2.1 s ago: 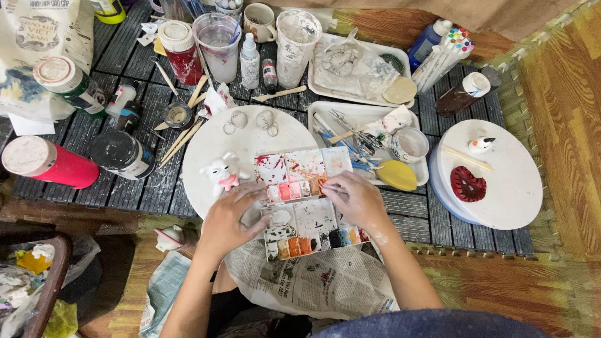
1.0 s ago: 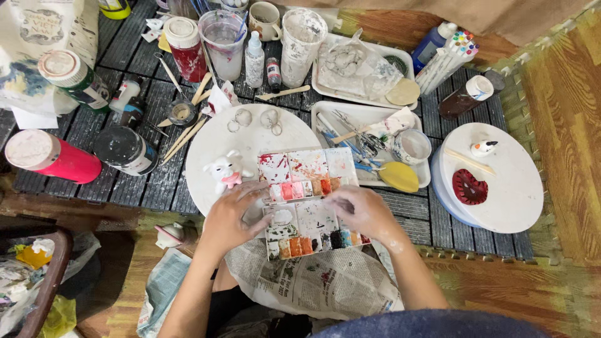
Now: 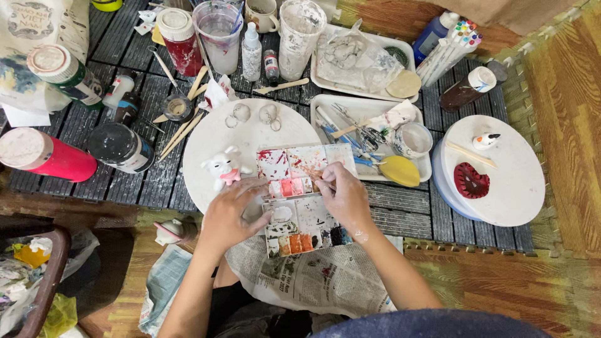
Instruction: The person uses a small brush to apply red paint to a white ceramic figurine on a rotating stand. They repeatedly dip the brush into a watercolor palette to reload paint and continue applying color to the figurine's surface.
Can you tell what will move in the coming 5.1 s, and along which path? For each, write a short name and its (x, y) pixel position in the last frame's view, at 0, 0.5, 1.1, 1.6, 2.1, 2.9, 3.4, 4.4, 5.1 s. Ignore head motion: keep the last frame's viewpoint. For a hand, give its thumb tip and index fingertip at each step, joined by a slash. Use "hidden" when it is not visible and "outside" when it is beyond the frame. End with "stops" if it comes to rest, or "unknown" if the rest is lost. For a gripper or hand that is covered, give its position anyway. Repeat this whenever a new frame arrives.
right hand: (317, 181)/(327, 177) (328, 180)/(340, 183) (314, 180)/(315, 175) (315, 180)/(317, 171) (321, 181)/(323, 177) (319, 245)/(323, 239) (308, 263)/(306, 258) (363, 192)/(369, 180) (369, 178)/(371, 169)

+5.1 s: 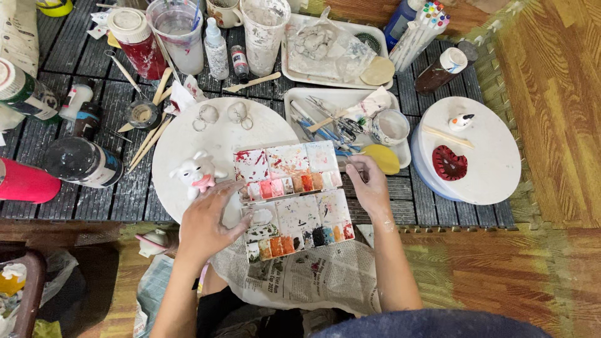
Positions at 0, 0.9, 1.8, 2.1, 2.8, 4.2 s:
left hand: (250, 217)/(241, 181) (250, 217)/(240, 182) (250, 217)/(236, 185) (249, 218)/(237, 186) (249, 218)/(239, 185) (249, 219)/(240, 198)
right hand: (347, 168)/(349, 159) (332, 179)/(325, 167) (293, 159)/(294, 153) (304, 158)/(306, 151) (304, 251)/(306, 249) (306, 185)/(312, 181)

